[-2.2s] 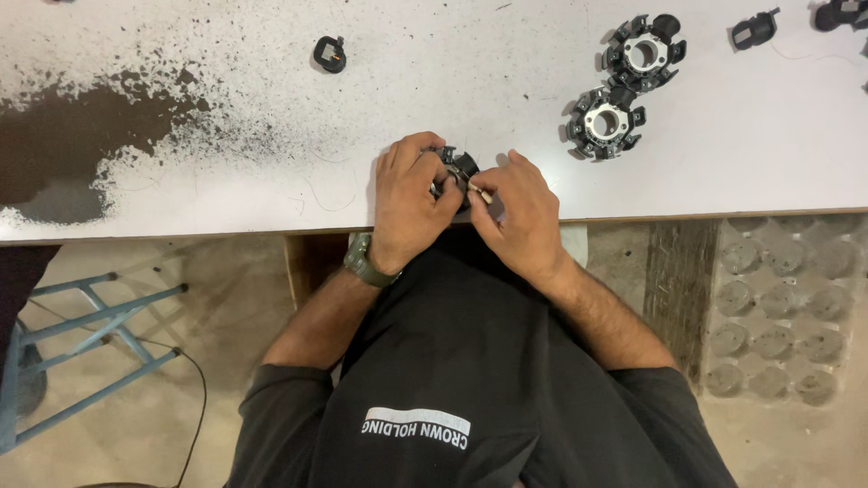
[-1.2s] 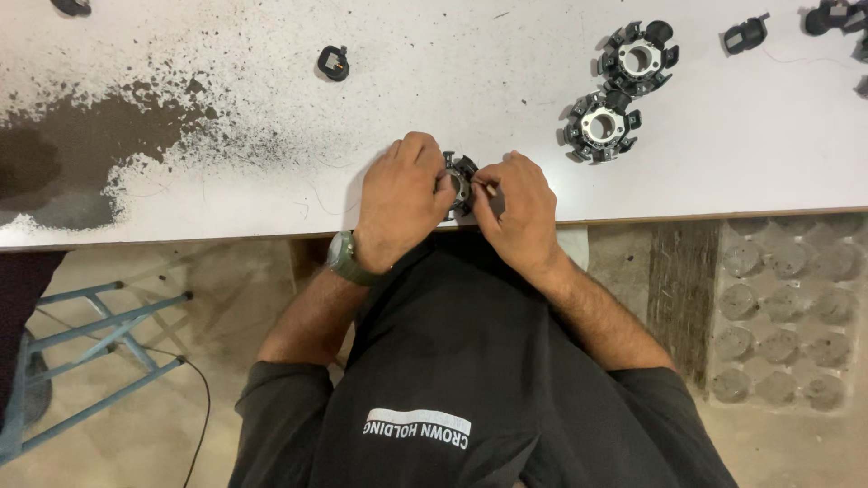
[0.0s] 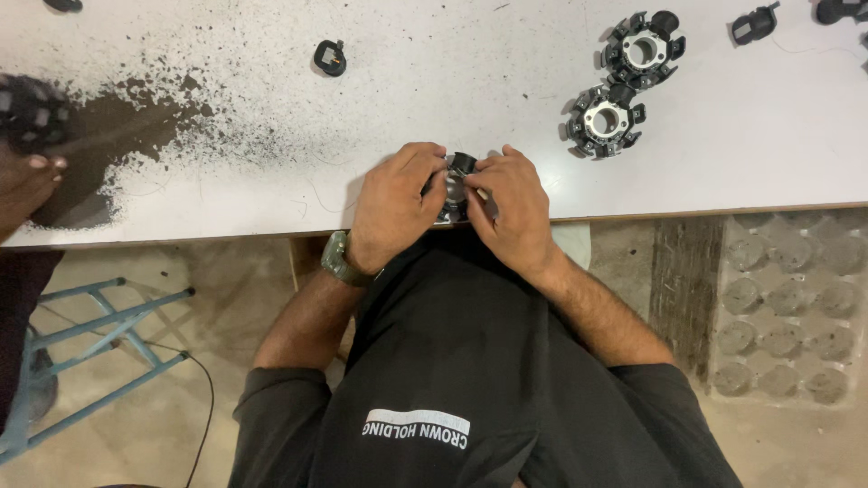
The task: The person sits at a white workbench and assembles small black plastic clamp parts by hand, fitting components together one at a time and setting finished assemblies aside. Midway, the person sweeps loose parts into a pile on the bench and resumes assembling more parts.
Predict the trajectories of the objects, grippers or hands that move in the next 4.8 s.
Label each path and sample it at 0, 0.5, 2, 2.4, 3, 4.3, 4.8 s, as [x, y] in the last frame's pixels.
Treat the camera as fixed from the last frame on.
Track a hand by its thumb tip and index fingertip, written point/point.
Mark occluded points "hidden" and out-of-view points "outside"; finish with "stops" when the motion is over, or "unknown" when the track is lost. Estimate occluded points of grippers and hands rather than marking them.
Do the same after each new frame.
black stator with silver hub: [454, 188] [449, 187] [447, 185] [561, 134] [612, 99] stops
black stator with silver hub: [11, 108] [11, 108] [11, 108] [18, 47] [258, 110] [519, 189] [510, 185]
black stator with silver hub: [30, 114] [30, 114] [30, 114] [59, 58] [284, 101] [379, 122] [379, 122]
black stator with silver hub: [52, 119] [52, 119] [52, 119] [89, 70] [304, 95] [376, 137] [376, 137]
small blade with tape-wrapped handle: [480, 195] [473, 193] [467, 190] [572, 136] [526, 170] [558, 194] [536, 204]
left hand: [439, 175]/[440, 164] [429, 178]/[429, 166] [423, 200]/[426, 188] outside [309, 123]/[267, 72] [504, 210]/[511, 183] [500, 186]/[501, 172]
right hand: [470, 190]/[470, 177] [464, 190]/[467, 179] [462, 188]/[460, 180] [565, 136]/[572, 130] [526, 176]/[535, 167] [557, 196]/[572, 185] [523, 200]/[533, 188]

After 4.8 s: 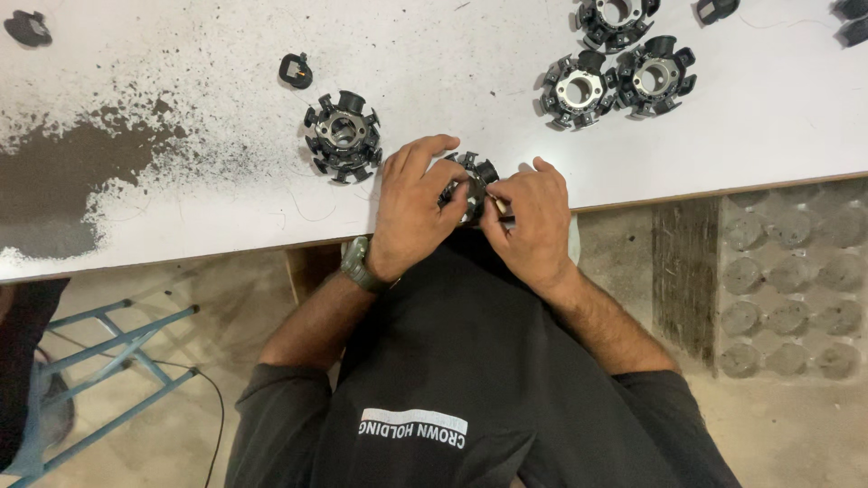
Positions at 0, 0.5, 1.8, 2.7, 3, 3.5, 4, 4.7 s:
black stator with silver hub: [464, 188] [465, 185] [467, 198] [468, 202] [468, 198] [499, 109] stops
black stator with silver hub: [342, 131] [342, 131] [342, 131] [342, 131] [342, 131] [407, 177] [451, 205] [447, 198]
small blade with tape-wrapped handle: [499, 205] [501, 197] [504, 196] [487, 215] [486, 211] [505, 188] [493, 207] [483, 215]
left hand: [463, 190]/[461, 176] [466, 183]/[458, 181] [457, 202]/[461, 187] [444, 205]/[446, 194] [451, 211]/[447, 190] [420, 215]/[399, 120] [454, 205]/[443, 200] [450, 203]/[447, 188]
right hand: [487, 201]/[493, 189] [491, 195]/[497, 185] [491, 190]/[496, 181] [477, 210]/[479, 201] [478, 198]/[476, 189] [505, 193]/[513, 187] [483, 205]/[484, 195] [475, 211]/[479, 200]

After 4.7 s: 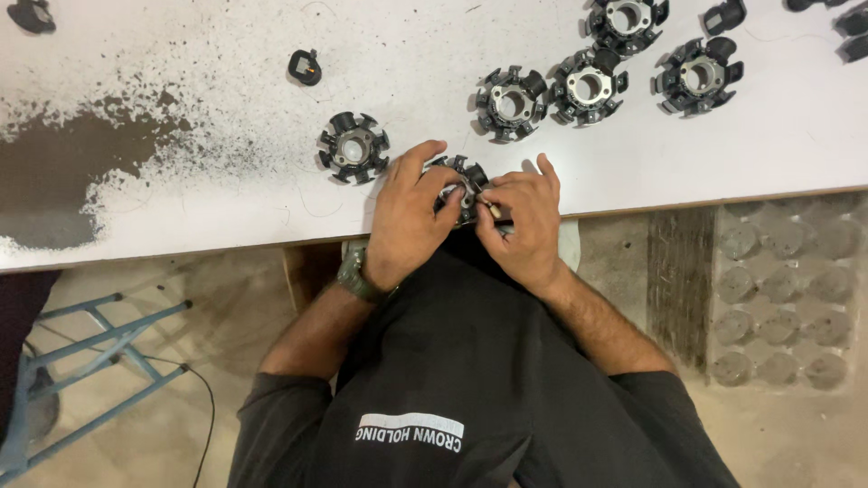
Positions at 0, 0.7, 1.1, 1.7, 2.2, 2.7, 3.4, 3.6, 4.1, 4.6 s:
black stator with silver hub: [456, 191] [454, 185] [452, 184] [459, 189] [460, 193] [465, 197] [466, 195] [490, 189] [541, 130] [538, 125]
black stator with silver hub: [353, 148] [353, 148] [353, 148] [353, 148] [353, 148] [353, 148] [353, 148] [353, 148] [426, 188] [427, 186]
small blade with tape-wrapped handle: [492, 209] [487, 198] [482, 200] [498, 194] [502, 196] [493, 215] [486, 212] [508, 200] [543, 166] [476, 189]
left hand: [459, 196]/[456, 181] [455, 186]/[448, 180] [451, 186]/[446, 178] [456, 185]/[448, 170] [447, 181]/[449, 169] [453, 186]/[454, 174] [447, 197]/[445, 185] [433, 189]/[408, 156] [433, 233]/[426, 137] [388, 205]/[372, 196]
right hand: [484, 205]/[489, 194] [479, 195]/[481, 183] [474, 195]/[472, 184] [487, 191]/[490, 177] [491, 194]/[494, 181] [480, 206]/[483, 198] [476, 203]/[474, 193] [497, 194]/[499, 184] [534, 159]/[541, 150] [467, 186]/[468, 174]

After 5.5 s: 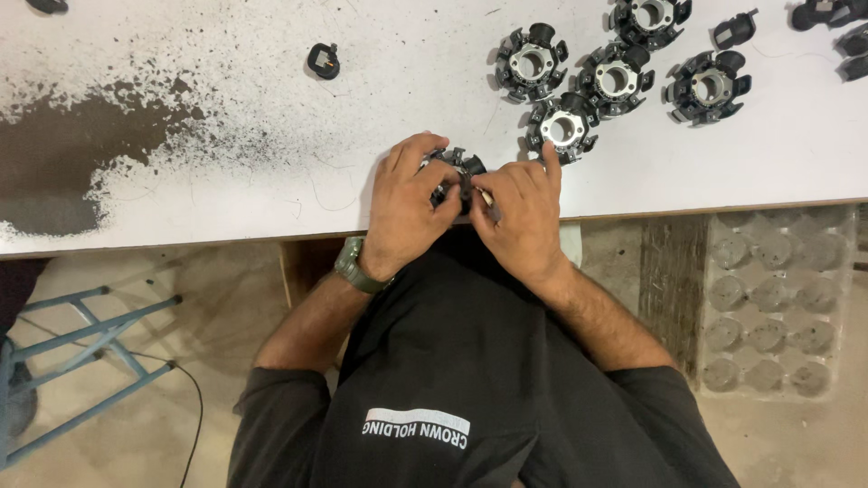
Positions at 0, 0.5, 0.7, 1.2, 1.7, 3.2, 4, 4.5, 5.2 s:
black stator with silver hub: [452, 183] [457, 181] [457, 182] [455, 181] [460, 186] [471, 186] [472, 189] [470, 194] [476, 190]
small blade with tape-wrapped handle: [486, 197] [490, 193] [488, 198] [484, 194] [496, 189] [494, 196] [494, 201] [492, 201] [590, 184]
left hand: [454, 189]/[451, 177] [459, 183]/[452, 178] [458, 184]/[451, 179] [456, 181]/[451, 178] [460, 179]/[452, 166] [455, 176]/[455, 161] [453, 184]/[454, 171] [452, 190]/[453, 177] [462, 192]/[425, 128]
right hand: [479, 194]/[478, 181] [482, 190]/[483, 180] [479, 194]/[480, 184] [475, 191]/[474, 181] [486, 186]/[490, 175] [483, 193]/[487, 184] [482, 190]/[487, 183] [480, 193]/[484, 184] [581, 182]/[597, 176]

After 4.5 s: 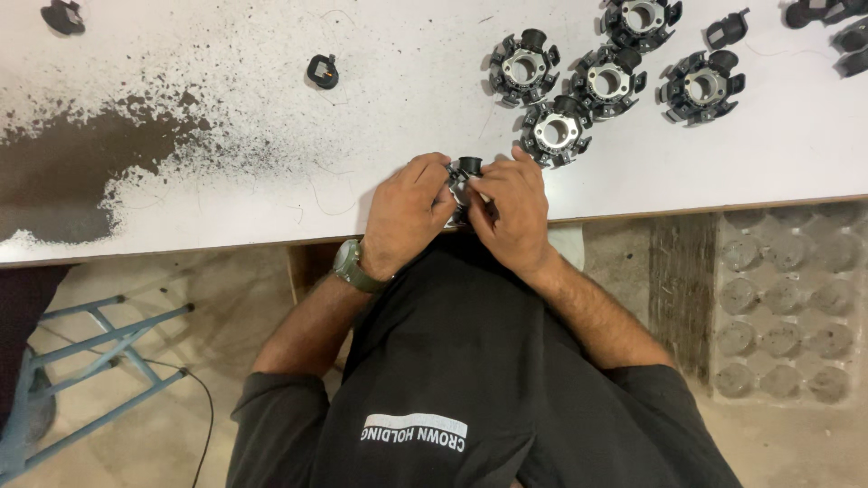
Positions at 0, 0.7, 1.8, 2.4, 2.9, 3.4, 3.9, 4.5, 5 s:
black stator with silver hub: [606, 81] [606, 81] [608, 81] [618, 4] [832, 129] outside stops
black stator with silver hub: [703, 87] [703, 87] [633, 64] outside outside outside hidden hidden hidden
black stator with silver hub: [640, 16] [640, 16] [640, 16] [608, 9] [813, 130] outside stops
black stator with silver hub: [522, 68] [522, 68] [536, 78] [519, 69] [711, 138] outside stops
black stator with silver hub: [555, 131] [555, 131] [538, 70] [532, 60] [740, 123] outside stops
black stator with silver hub: [461, 192] [466, 188] [540, 62] [539, 52] [755, 113] outside stops
small blade with tape-wrapped handle: [484, 199] [581, 179] [621, 185] [621, 185] [621, 185] hidden hidden hidden hidden
small black plastic bobbin: [726, 30] [726, 30] [726, 30] [726, 30] [726, 30] [726, 30] outside hidden hidden
bunch of small black plastic bobbins: [837, 23] [837, 23] [837, 23] [837, 23] [837, 23] outside outside hidden hidden
left hand: [444, 189]/[444, 176] [453, 190]/[414, 127] [561, 116]/[575, 9] [564, 110]/outside [755, 164]/[848, 68] [708, 94]/[738, 29] [604, 153]/[617, 99] [584, 196]/[592, 158] [577, 202]/[586, 166]
right hand: [473, 191]/[475, 181] [571, 178]/[586, 171] [586, 114]/[626, 75] [610, 51]/outside [810, 137]/outside [750, 45]/outside outside [798, 173]/[795, 161] [769, 208]/[782, 175]

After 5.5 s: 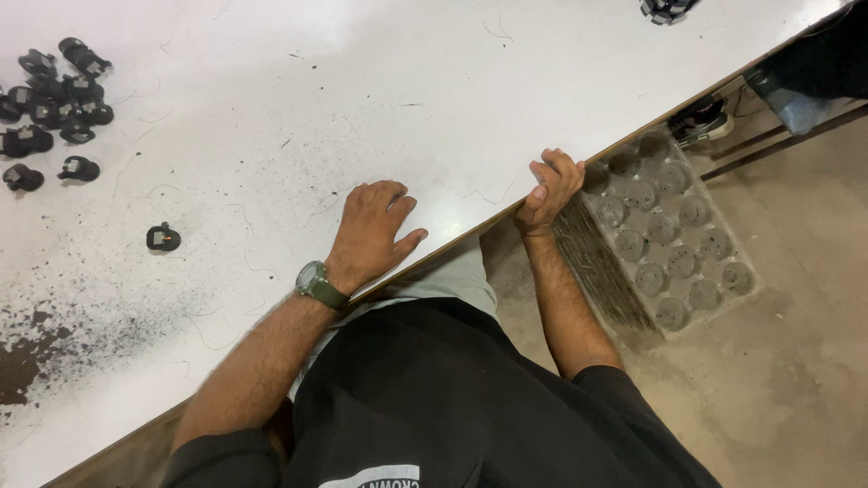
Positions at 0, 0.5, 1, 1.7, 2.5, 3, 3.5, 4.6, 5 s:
left hand: [419, 235]/[411, 204] [414, 242]/[405, 207] [414, 239]/[404, 205] [407, 234]/[397, 197] [401, 255]/[395, 211] [154, 288]/[113, 280] [308, 266]/[251, 226] [185, 234]/[132, 194] [174, 240]/[115, 207]
right hand: [538, 174]/[535, 150] [529, 175]/[526, 149] [526, 173]/[522, 148] [516, 172]/[551, 132] [434, 252]/[440, 249] [533, 127]/[555, 97] [306, 186]/[293, 127] [212, 193]/[186, 134] [415, 221]/[413, 176]

